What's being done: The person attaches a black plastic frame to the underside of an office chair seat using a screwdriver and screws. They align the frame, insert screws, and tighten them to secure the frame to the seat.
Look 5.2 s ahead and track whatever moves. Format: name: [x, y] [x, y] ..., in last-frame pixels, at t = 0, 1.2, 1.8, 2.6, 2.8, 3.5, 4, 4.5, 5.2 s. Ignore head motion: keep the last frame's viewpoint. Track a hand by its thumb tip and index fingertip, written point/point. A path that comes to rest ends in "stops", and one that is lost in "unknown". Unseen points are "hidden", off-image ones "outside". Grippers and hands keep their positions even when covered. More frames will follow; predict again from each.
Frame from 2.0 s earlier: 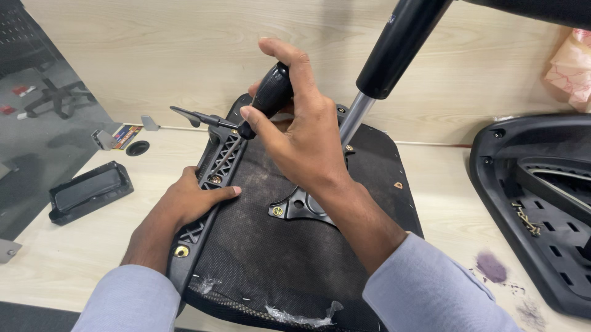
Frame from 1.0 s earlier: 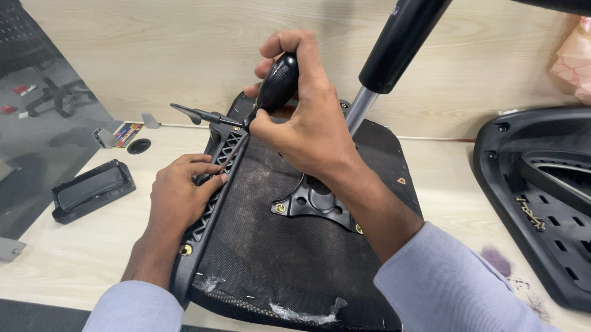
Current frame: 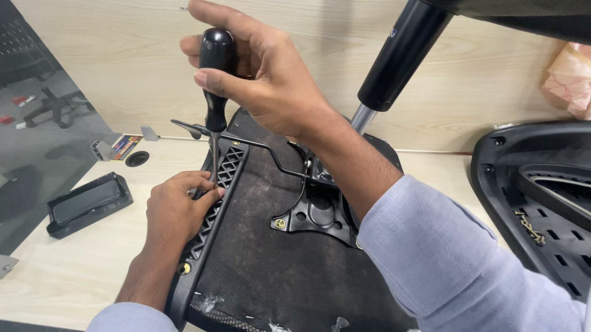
black-handled screwdriver: [216, 101] [229, 107] [228, 108] [236, 108] [235, 109] [224, 118] [232, 118] [240, 124] [240, 122]
right hand: [202, 81]/[201, 11] [224, 82]/[233, 28] [222, 69]/[222, 27] [229, 74]/[238, 37] [234, 70]/[238, 16] [209, 81]/[227, 39] [229, 80]/[238, 47] [231, 92]/[246, 45] [233, 89]/[247, 43]

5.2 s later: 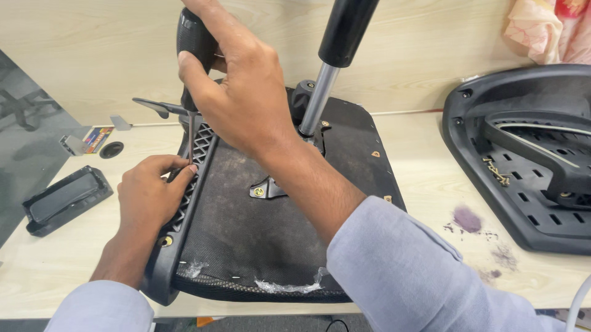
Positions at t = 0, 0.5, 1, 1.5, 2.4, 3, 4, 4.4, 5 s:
black-handled screwdriver: [192, 85] [187, 89] [182, 96] [184, 85] [182, 82] [187, 84] [207, 83] [212, 87] [205, 87]
right hand: [179, 49]/outside [166, 49]/[178, 12] [161, 61]/[155, 20] [166, 52]/outside [160, 72]/[172, 11] [173, 62]/[186, 5] [209, 88]/[205, 14] [209, 84]/[205, 25] [202, 85]/[191, 18]

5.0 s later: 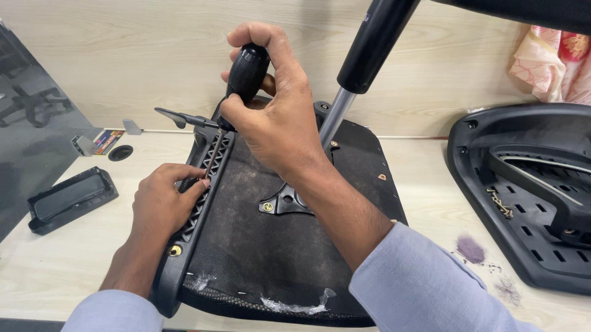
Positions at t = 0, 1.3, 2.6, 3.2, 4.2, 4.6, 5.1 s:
right hand: [231, 100]/[230, 38] [233, 99]/[233, 39] [238, 97]/[244, 47] [219, 58]/[234, 45] [226, 56]/[228, 40] [223, 56]/[238, 17] [221, 54]/[232, 35]

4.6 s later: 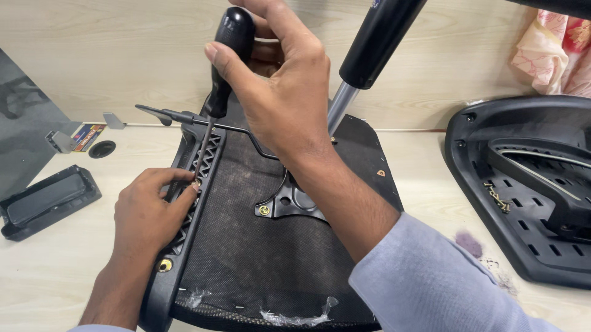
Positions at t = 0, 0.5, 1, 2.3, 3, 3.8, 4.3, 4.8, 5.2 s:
black-handled screwdriver: [221, 90] [219, 88] [217, 94] [221, 97] [221, 98] [213, 98] [224, 99] [215, 100] [206, 103]
right hand: [211, 47]/[227, 1] [209, 44]/[221, 22] [202, 55]/[213, 21] [200, 58]/[212, 9] [202, 64]/[218, 14] [206, 65]/[218, 11] [199, 60]/[222, 11] [213, 74]/outside [192, 70]/[208, 10]

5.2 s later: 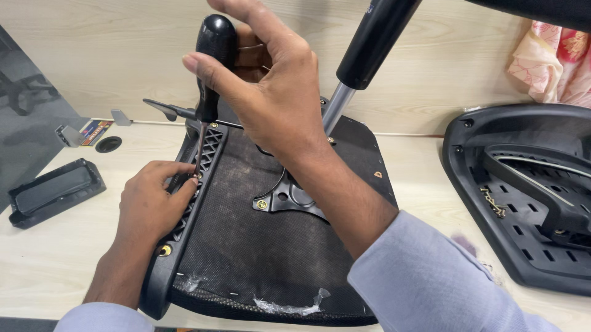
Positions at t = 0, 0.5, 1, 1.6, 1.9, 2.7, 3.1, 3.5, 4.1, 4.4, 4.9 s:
black-handled screwdriver: [209, 95] [211, 92] [220, 97] [225, 93] [232, 93] [221, 95] [219, 96] [221, 93] [225, 88] [227, 86] [230, 90]
left hand: [195, 182]/[193, 169] [195, 183]/[193, 169] [195, 180]/[193, 168] [195, 179]/[191, 168] [194, 179]/[191, 168] [191, 179]/[187, 176] [149, 200]/[146, 194] [171, 181]/[169, 175] [195, 178]/[194, 176] [190, 181]/[186, 172] [197, 176]/[191, 167]
right hand: [196, 63]/[212, 7] [184, 63]/[197, 7] [203, 69]/[219, 21] [210, 59]/[221, 22] [218, 56]/[233, 26] [202, 55]/[221, 15] [195, 56]/[213, 11] [217, 56]/[225, 12] [215, 48]/outside [227, 55]/[244, 7] [218, 56]/[241, 13]

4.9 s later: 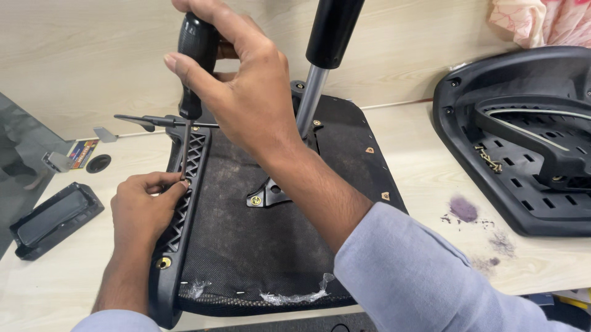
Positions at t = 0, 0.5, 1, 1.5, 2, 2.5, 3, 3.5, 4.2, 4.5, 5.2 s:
black-handled screwdriver: [192, 93] [177, 95] [171, 98] [166, 98] [174, 78] [180, 84] [173, 91] [172, 91] [169, 83] [174, 81] [161, 88]
right hand: [171, 60]/[187, 11] [167, 66]/outside [156, 66]/[165, 1] [142, 64]/[149, 3] [153, 39]/outside [164, 43]/outside [168, 60]/outside [152, 54]/[150, 2] [129, 48]/outside [151, 39]/outside [126, 36]/outside

